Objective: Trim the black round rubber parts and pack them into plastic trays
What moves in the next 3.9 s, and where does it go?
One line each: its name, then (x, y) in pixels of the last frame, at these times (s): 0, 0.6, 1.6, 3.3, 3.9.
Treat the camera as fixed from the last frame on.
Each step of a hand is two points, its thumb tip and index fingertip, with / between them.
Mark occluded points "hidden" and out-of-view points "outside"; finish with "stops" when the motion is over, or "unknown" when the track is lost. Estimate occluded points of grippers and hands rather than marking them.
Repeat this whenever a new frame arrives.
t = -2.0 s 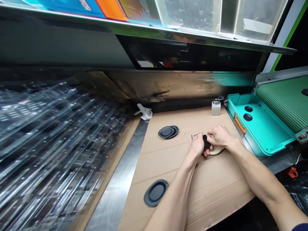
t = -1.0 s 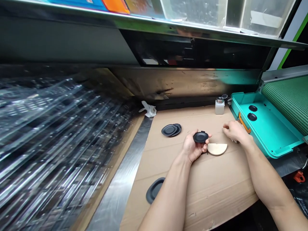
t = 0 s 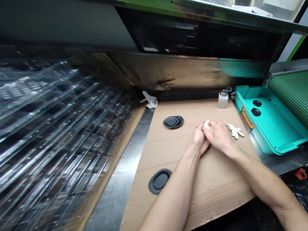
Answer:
black round rubber part: (201, 128) (199, 127) (162, 121) outside hidden
pair of black round rubber parts: (173, 122) (173, 122) (173, 122) outside hidden
cream half-round sponge: (207, 125) (217, 124) (220, 129) stops
orange air blow gun: (301, 173) (301, 173) hidden outside outside
left hand: (204, 122)/(213, 120) (193, 123)/(205, 121) (168, 113)/(164, 118) (223, 222)/(223, 210) (222, 215)/(218, 202)
right hand: (205, 128)/(207, 126) (214, 124)/(218, 123) (227, 123)/(228, 123) outside/(307, 217) outside

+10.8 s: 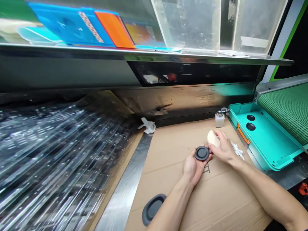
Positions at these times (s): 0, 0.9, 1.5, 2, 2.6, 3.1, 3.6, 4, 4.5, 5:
black round rubber part: (202, 153) (200, 150) (199, 153) (200, 151) (201, 151) (195, 147) (192, 146) (190, 144) (202, 155) (204, 157)
cream half-round sponge: (213, 139) (204, 157) (202, 149) (212, 139) (205, 149) (210, 158) (210, 153) (214, 154) stops
small white cloth: (238, 151) (238, 151) (238, 151) (238, 151) (238, 151) (238, 151) (238, 153) (239, 154) (205, 148) (216, 164)
left hand: (193, 147)/(202, 144) (196, 145)/(203, 143) (196, 146)/(203, 141) (194, 145)/(202, 141) (199, 145)/(205, 139) (189, 143)/(195, 139) (186, 143)/(194, 139) (182, 143)/(194, 139) (198, 142)/(206, 155) (202, 144)/(208, 161)
right hand: (210, 145)/(211, 133) (203, 154)/(199, 152) (205, 147)/(204, 141) (212, 137)/(213, 133) (205, 147)/(207, 140) (206, 156)/(208, 154) (211, 154)/(215, 151) (228, 143)/(233, 144) (207, 149)/(205, 150) (209, 151)/(211, 154)

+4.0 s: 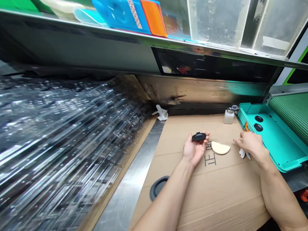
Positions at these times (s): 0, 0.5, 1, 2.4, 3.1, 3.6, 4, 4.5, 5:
black round rubber part: (199, 137) (210, 148) (212, 150) (214, 152) (199, 143) (199, 139) (206, 143) (206, 143) (202, 141)
cream half-round sponge: (220, 148) (220, 148) (220, 148) (220, 148) (220, 148) (215, 144) (210, 140) (213, 140) (215, 144)
small white cloth: (244, 153) (214, 142) (223, 159) (223, 160) (231, 155) (240, 151) stops
left hand: (192, 134)/(203, 132) (207, 135)/(213, 149) (211, 138)/(215, 155) (213, 141)/(217, 158) (197, 140)/(207, 138) (193, 135)/(205, 133) (204, 138)/(212, 134) (202, 138)/(209, 136) (197, 137)/(204, 131)
right hand: (234, 141)/(239, 142) (215, 143)/(213, 144) (216, 145)/(218, 148) (216, 147)/(219, 152) (227, 140)/(229, 145) unknown

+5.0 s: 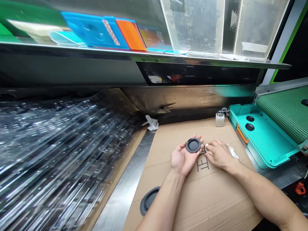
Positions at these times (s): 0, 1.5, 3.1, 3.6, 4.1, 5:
black round rubber part: (193, 146) (146, 207) hidden hidden (161, 182) (161, 182)
black round rubber part: (250, 127) (250, 127) (250, 127) (250, 128) (233, 128) (207, 144)
cream half-round sponge: (207, 147) (208, 149) hidden hidden hidden (228, 154)
small white cloth: (232, 151) (232, 151) (232, 151) (232, 151) (232, 151) (221, 111)
left hand: (188, 143)/(194, 136) (147, 192)/(143, 196) unknown

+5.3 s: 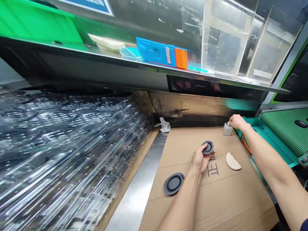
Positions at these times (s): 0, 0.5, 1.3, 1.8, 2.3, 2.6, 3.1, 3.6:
black round rubber part: (207, 148) (207, 148) (210, 149) (210, 148) (212, 148) (215, 151) stops
small white cloth: (230, 123) (224, 128) (212, 152) (215, 147) (210, 153) (216, 144) (216, 146) (216, 147)
left hand: (208, 144)/(209, 143) (204, 141)/(210, 140) (205, 144)/(212, 143) (205, 145)/(211, 143) (206, 145)/(213, 142) (212, 146)/(219, 142) (210, 146)/(218, 144) (210, 147)/(217, 144)
right hand: (232, 124)/(230, 124) (225, 129)/(223, 130) (214, 155)/(212, 156) (215, 152)/(213, 153) (211, 156)/(208, 156) (216, 148)/(213, 149) (212, 153)/(210, 154) (215, 152)/(213, 154)

